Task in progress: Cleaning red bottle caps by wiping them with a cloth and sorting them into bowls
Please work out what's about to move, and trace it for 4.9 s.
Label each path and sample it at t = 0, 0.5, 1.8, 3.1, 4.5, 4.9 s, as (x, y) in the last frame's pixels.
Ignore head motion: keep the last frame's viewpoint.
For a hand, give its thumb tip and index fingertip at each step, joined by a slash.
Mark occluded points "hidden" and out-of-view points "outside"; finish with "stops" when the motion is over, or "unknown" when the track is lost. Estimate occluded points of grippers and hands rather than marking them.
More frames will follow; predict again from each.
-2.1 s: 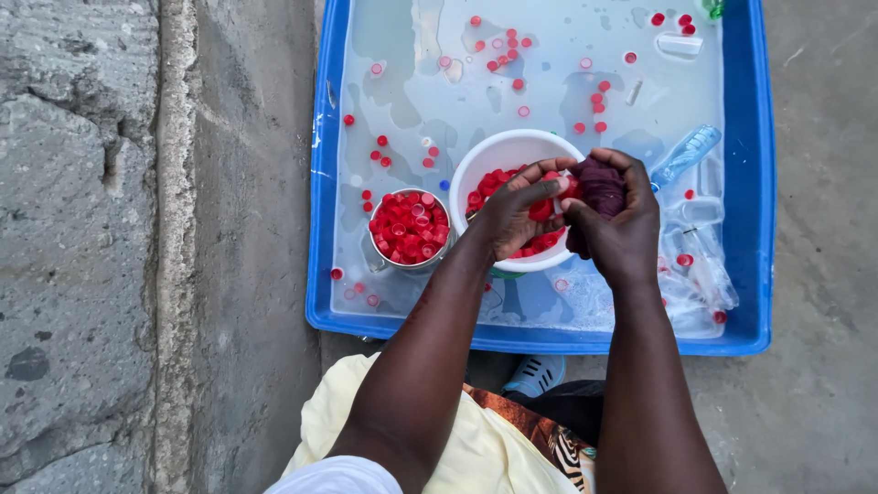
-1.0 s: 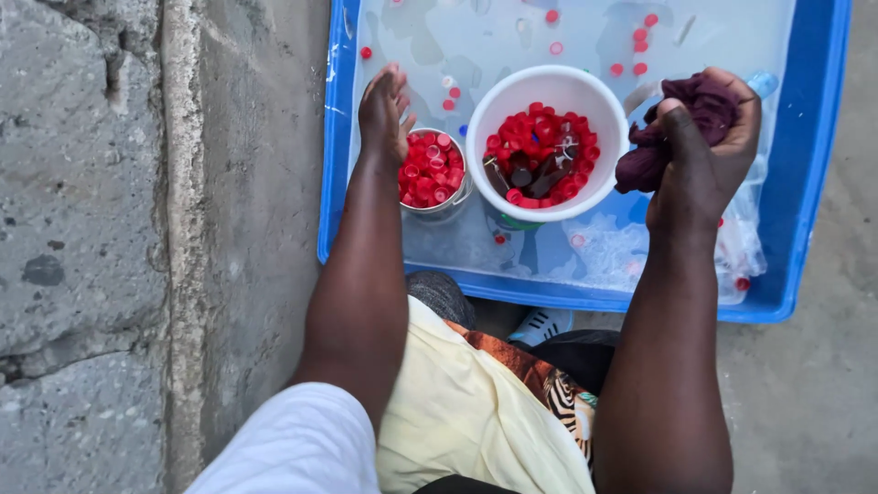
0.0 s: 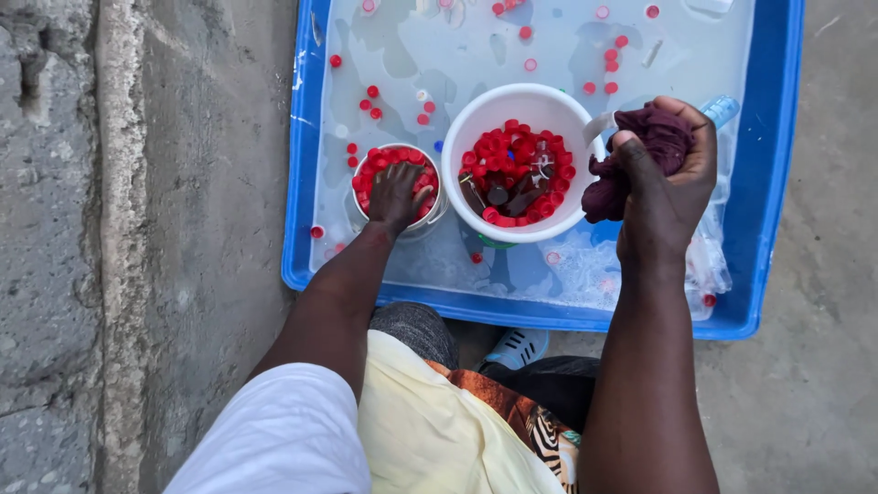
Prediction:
maroon cloth: (645, 154) (639, 152) (602, 172) (610, 172) (610, 165) (587, 169)
handful of red bottle caps: hidden hidden (554, 153) (553, 183) (548, 156) (541, 168)
left hand: (430, 187)/(421, 170) (429, 166)/(419, 150) (559, 128)/(576, 111) (584, 142)/(594, 150) (564, 154)/(570, 122) (554, 161)/(556, 141)
right hand: (620, 136)/(662, 108) (618, 130)/(664, 102) (561, 158)/(591, 127) (587, 173)/(601, 137) (581, 164)/(608, 122) (569, 174)/(580, 129)

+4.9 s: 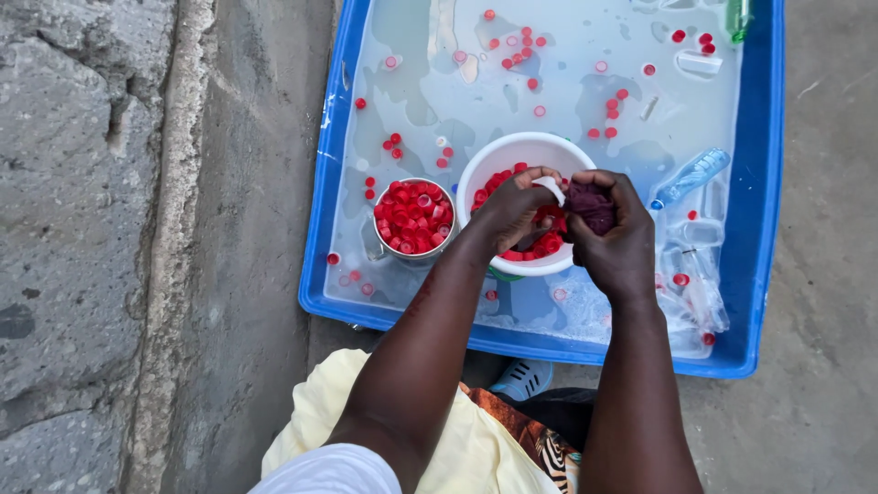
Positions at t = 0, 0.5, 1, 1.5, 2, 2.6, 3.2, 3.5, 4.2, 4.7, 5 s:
maroon cloth: (590, 209) (620, 214) (595, 197) (610, 207) (635, 212) (610, 212) (649, 211) (592, 207) (620, 220) (613, 208) (653, 193)
handful of red bottle caps: (549, 206) (568, 191) (544, 181) (556, 177) (564, 179) (572, 182) (534, 177) (549, 197) (590, 192) (578, 193) (570, 183)
left hand: (560, 200)/(562, 183) (593, 208)/(600, 173) (576, 171)/(577, 173) (583, 184)/(577, 161) (542, 177)/(551, 161) (584, 194)/(587, 166) (564, 177)/(558, 154) (553, 189)/(578, 148) (602, 203)/(612, 173) (584, 180)/(595, 182) (572, 178)/(570, 174)
right hand: (574, 212)/(583, 175) (601, 191)/(623, 178) (573, 203)/(600, 150) (601, 187)/(620, 164) (600, 177)/(617, 182) (596, 190)/(617, 165) (641, 189)/(663, 169) (564, 203)/(582, 174) (605, 195)/(621, 180) (582, 197)/(606, 175) (629, 181)/(663, 163)

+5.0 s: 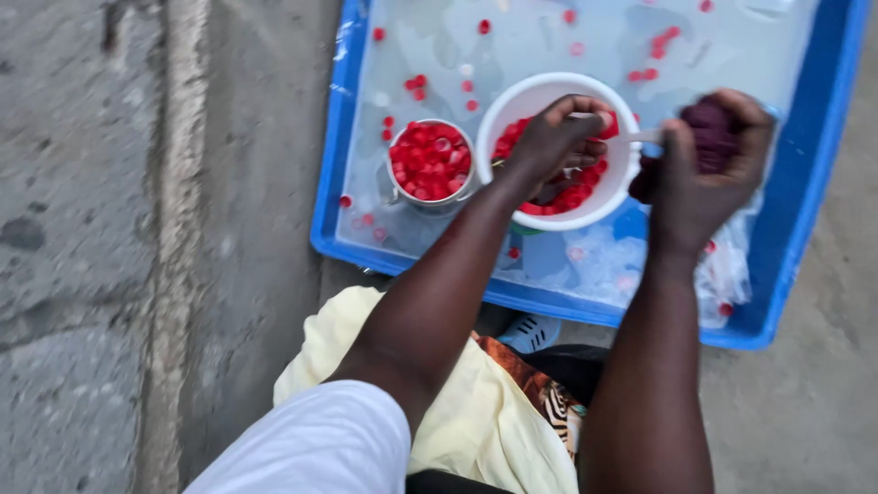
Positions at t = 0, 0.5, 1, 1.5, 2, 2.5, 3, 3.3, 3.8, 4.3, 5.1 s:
maroon cloth: (700, 140) (679, 142) (653, 129) (652, 134) (645, 133) (652, 135) (648, 133) (647, 134) (646, 134) (652, 135) (674, 144)
handful of red bottle caps: hidden hidden hidden hidden hidden hidden hidden (429, 147) (423, 155) (409, 142) (402, 143)
left hand: (606, 122)/(605, 117) (513, 108)/(489, 80) (446, 163)/(428, 127) (443, 158)/(430, 133) (443, 157)/(437, 130) (433, 154)/(432, 133) (441, 158)/(433, 129) (436, 157)/(432, 138) (431, 162)/(427, 143) (424, 142)/(416, 126) (415, 132)/(407, 122)
right hand: (673, 124)/(717, 104) (654, 117)/(686, 104) (630, 102)/(658, 92) (630, 104)/(658, 96) (626, 104)/(653, 98) (630, 107)/(658, 98) (628, 107)/(654, 97) (628, 107)/(653, 100) (625, 106)/(652, 98) (629, 107)/(656, 97) (652, 114)/(679, 100)

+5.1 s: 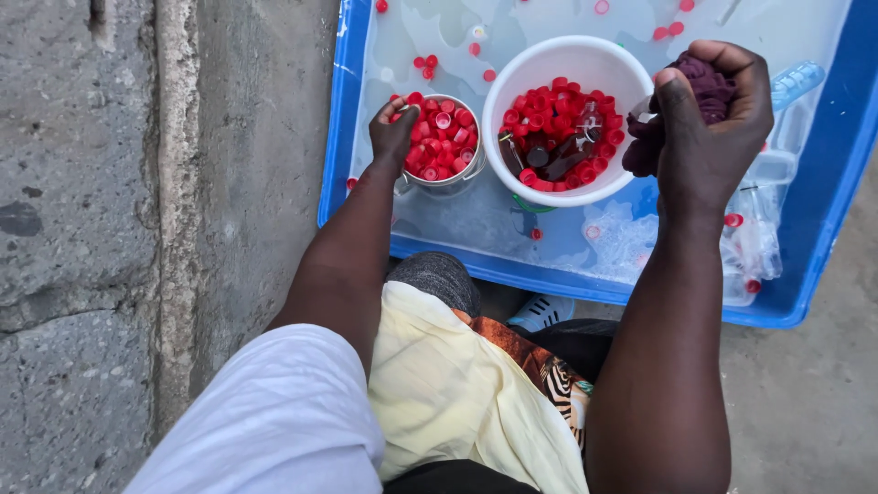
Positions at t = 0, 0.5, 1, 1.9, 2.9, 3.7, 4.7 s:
maroon cloth: (690, 103) (676, 113) (675, 111) (642, 105) (638, 124) (626, 92) (647, 111)
handful of red bottle caps: (405, 121) (412, 139) (393, 119) (575, 104) (582, 130) (569, 93) (584, 124)
left hand: (417, 108)/(410, 98) (418, 107)/(431, 110) (394, 92)/(403, 105) (594, 46)/(609, 38) (627, 74)/(642, 75) (581, 24)/(593, 50) (624, 56)/(638, 60)
right hand: (665, 70)/(696, 53) (655, 85)/(683, 62) (650, 85)/(678, 63) (632, 69)/(655, 62) (689, 41)/(655, 50) (588, 82)/(602, 63) (662, 62)/(671, 56)

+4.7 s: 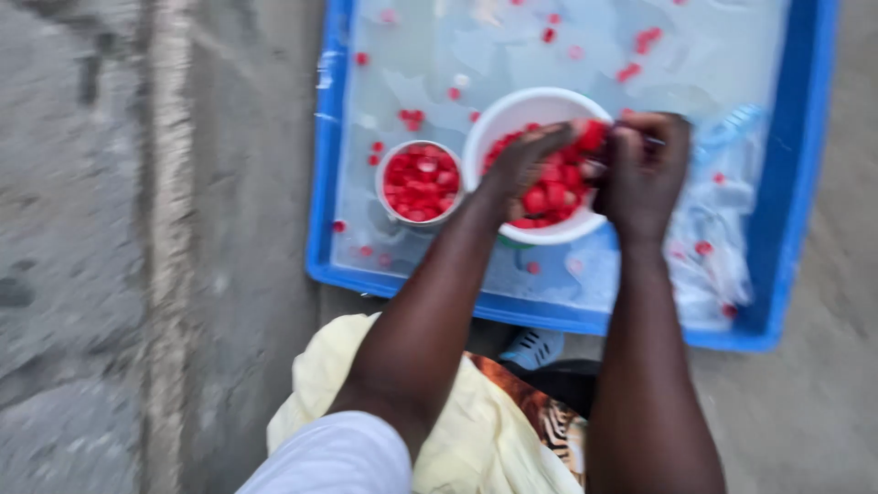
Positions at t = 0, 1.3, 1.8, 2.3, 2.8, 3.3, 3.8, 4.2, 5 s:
maroon cloth: (610, 172) (605, 153) (555, 161) (594, 155) (613, 156) (614, 150) (608, 154) (595, 157) (589, 169)
handful of red bottle caps: (556, 182) (535, 172) (526, 142) (540, 147) (552, 149) (560, 152) (547, 145) (546, 152) (541, 140)
left hand: (586, 125)/(599, 126) (559, 122)/(562, 121) (511, 94)/(534, 88) (537, 103)/(556, 101) (572, 123)/(581, 113) (566, 122)/(577, 121) (566, 122)/(555, 119) (567, 139)/(581, 117) (576, 128)/(588, 112)
right hand: (619, 130)/(626, 125) (624, 131)/(634, 120) (523, 163)/(553, 114) (579, 130)/(596, 115) (602, 136)/(624, 124) (600, 137)/(619, 116) (589, 134)/(610, 113) (573, 141)/(591, 119) (573, 145)/(591, 126)

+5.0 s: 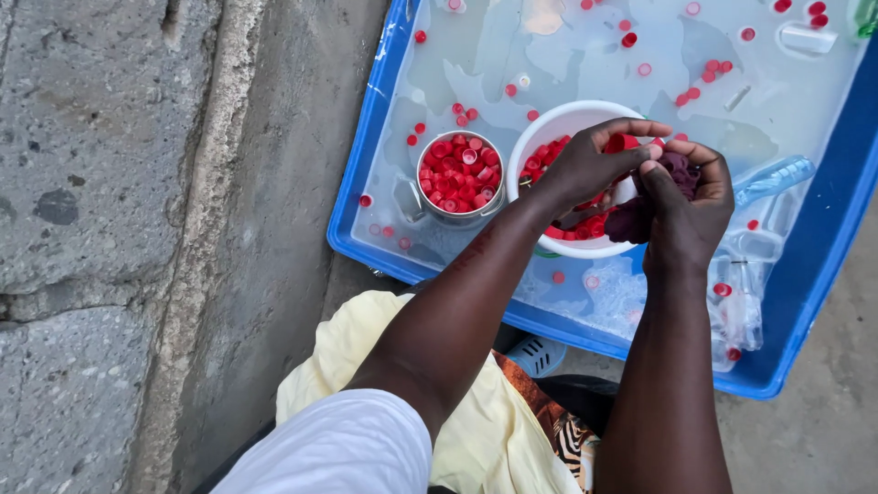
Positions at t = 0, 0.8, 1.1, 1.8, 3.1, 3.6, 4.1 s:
maroon cloth: (658, 192) (706, 187) (687, 183) (687, 182) (701, 189) (632, 184) (708, 193)
handful of red bottle caps: (615, 154) (619, 166) (617, 163) (629, 174) (606, 176) (590, 162) (638, 188)
left hand: (657, 149)/(669, 134) (638, 155)/(637, 128) (638, 168)/(634, 150) (658, 171)/(669, 146) (634, 119)/(639, 118) (606, 119)/(618, 112) (667, 172)/(678, 159)
right hand: (648, 165)/(671, 149) (708, 159)/(733, 149) (675, 160)/(700, 147) (663, 172)/(691, 145) (706, 165)/(731, 152) (591, 186)/(610, 142) (691, 173)/(707, 157)

